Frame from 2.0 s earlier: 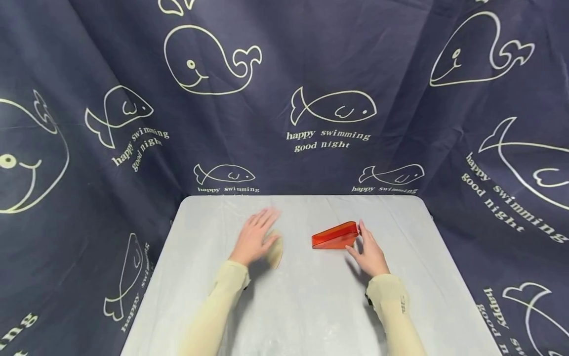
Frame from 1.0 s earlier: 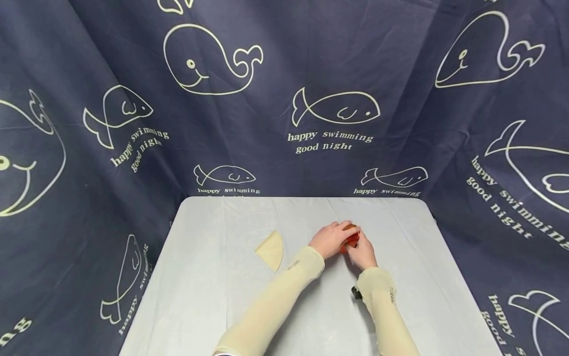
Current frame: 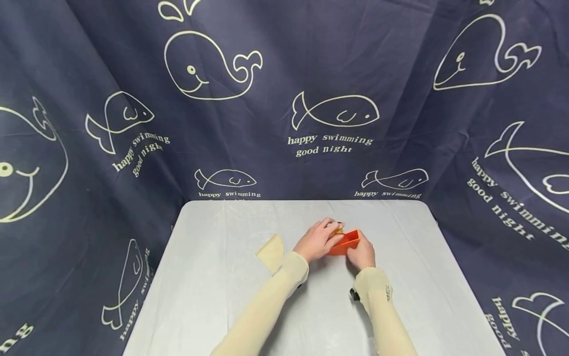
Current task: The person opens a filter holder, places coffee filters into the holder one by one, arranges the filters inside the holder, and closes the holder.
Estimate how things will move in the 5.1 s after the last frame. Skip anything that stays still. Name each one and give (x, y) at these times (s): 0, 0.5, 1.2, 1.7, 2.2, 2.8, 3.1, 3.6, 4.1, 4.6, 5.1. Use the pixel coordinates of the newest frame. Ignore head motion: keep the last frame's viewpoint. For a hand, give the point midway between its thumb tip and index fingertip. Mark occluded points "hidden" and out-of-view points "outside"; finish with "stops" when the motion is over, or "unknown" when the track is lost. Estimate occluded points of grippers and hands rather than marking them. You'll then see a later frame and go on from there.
orange translucent filter holder with hinged lid: (341, 244) (338, 244) (335, 244) (330, 245) (327, 244) (327, 245) (327, 245) (335, 245) stops
left hand: (349, 233) (332, 231) (319, 226) (305, 231) (299, 233) (302, 231) (303, 231) (311, 230) (315, 231) (303, 225) (271, 239)
right hand: (357, 244) (358, 245) (359, 245) (359, 245) (360, 245) (360, 244) (360, 244) (368, 245) (371, 245) (372, 244) (376, 230)

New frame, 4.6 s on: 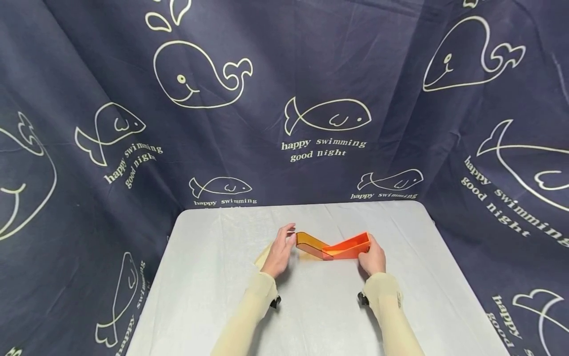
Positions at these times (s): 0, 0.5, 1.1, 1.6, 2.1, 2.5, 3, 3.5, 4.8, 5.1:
beige paper coffee filter: (262, 258) (262, 258) (270, 261) (271, 258) (273, 258) (272, 259) (272, 258) (271, 247) (279, 226) (282, 227)
left hand: (300, 230) (267, 246) (271, 260) (271, 259) (272, 259) (269, 260) (267, 253) (266, 245) (271, 227) (275, 228)
right hand: (370, 247) (373, 233) (371, 231) (370, 233) (370, 233) (371, 233) (370, 234) (370, 234) (372, 226) (354, 216)

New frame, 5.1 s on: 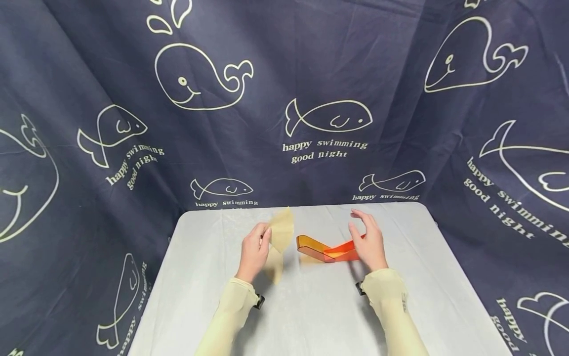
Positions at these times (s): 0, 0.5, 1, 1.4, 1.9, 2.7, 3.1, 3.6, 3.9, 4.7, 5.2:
beige paper coffee filter: (282, 229) (294, 236) (295, 236) (298, 230) (300, 231) stops
left hand: (276, 229) (291, 234) (294, 233) (292, 235) (294, 237) (294, 237) (295, 238) (298, 239) (300, 239) (304, 239) (305, 241)
right hand: (355, 217) (306, 222) (311, 227) (318, 223) (311, 225) stops

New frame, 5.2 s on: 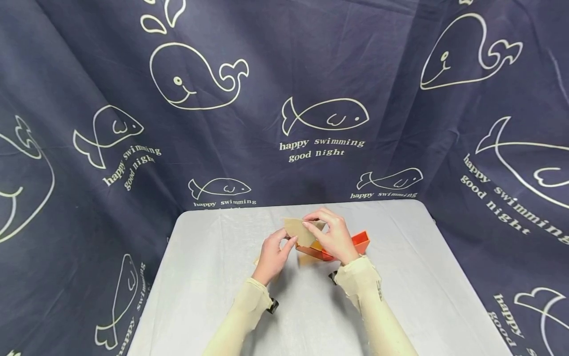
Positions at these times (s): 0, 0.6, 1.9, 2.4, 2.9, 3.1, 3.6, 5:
orange translucent filter holder with hinged lid: (328, 254) (328, 254) (328, 254) (328, 254) (340, 250) (341, 249) stops
beige paper coffee filter: (300, 231) (301, 230) (307, 228) (315, 226) (334, 231) (340, 234) (346, 237) (353, 245)
left hand: (302, 239) (298, 237) (303, 230) (308, 229) (329, 234) (336, 236) (342, 238) (347, 253)
right hand: (308, 223) (312, 223) (321, 221) (366, 211) (376, 219) (373, 224) (372, 229) (372, 230)

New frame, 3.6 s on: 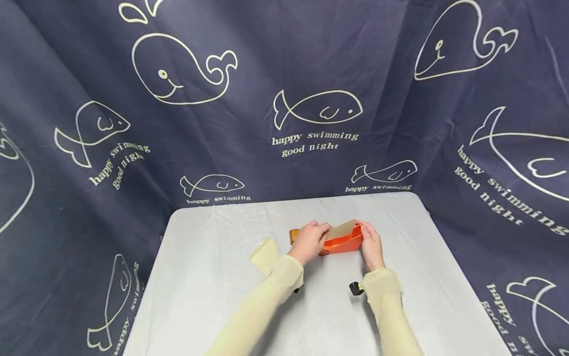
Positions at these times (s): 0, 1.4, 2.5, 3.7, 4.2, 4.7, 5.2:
left hand: (337, 233) (342, 247) (336, 241) (266, 255) stops

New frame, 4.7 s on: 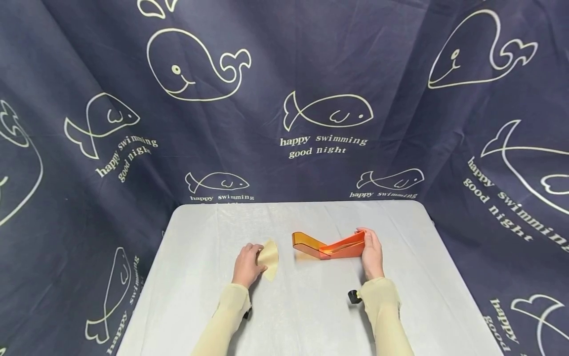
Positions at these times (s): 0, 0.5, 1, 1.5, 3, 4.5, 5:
beige paper coffee filter: (269, 257) (269, 255) (269, 259) (269, 258) (277, 237) (302, 238) (302, 241)
left hand: (270, 259) (269, 257) (267, 253) (266, 254) (267, 232) (295, 241) (297, 242)
right hand: (371, 230) (370, 230) (370, 230) (370, 230) (373, 228) (319, 228) (311, 235)

